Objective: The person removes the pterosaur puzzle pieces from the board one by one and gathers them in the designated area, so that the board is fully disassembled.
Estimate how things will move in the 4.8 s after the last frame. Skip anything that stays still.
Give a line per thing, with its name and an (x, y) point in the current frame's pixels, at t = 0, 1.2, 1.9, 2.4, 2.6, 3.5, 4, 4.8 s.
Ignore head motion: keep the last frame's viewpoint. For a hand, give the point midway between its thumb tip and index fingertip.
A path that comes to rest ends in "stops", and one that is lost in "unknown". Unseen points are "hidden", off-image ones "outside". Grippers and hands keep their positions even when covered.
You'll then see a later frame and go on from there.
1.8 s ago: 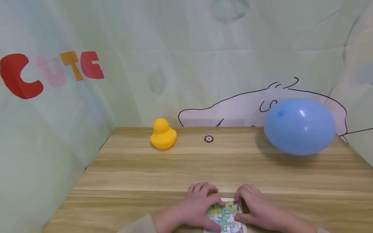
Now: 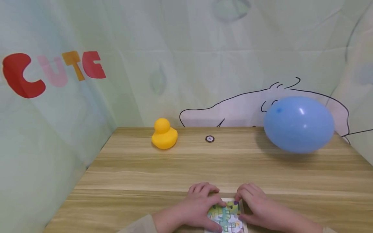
green and purple puzzle piece: (234, 206) (233, 204) (247, 188) (255, 181) (257, 181) (264, 182) stops
right hand: (228, 207) (229, 203) (241, 188) (249, 181) (251, 180) (257, 181) (257, 181) (249, 183)

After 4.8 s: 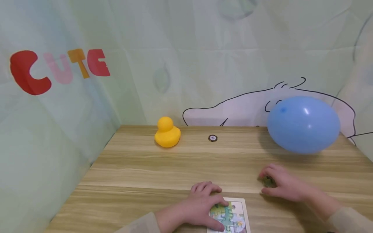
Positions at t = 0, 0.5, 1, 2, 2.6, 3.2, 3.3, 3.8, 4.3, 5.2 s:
right hand: (252, 183) (240, 191) (234, 199) (231, 213) (230, 219) stops

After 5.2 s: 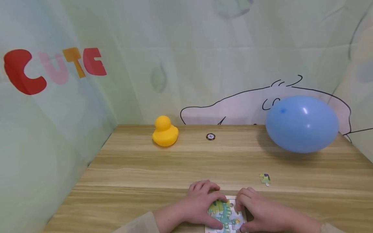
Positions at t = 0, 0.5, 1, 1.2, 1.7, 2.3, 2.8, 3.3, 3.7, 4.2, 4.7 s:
right hand: (230, 218) (231, 218) (231, 218) (231, 216) (231, 215) (230, 213) (231, 211) (230, 212) (230, 212) (229, 212) (231, 209)

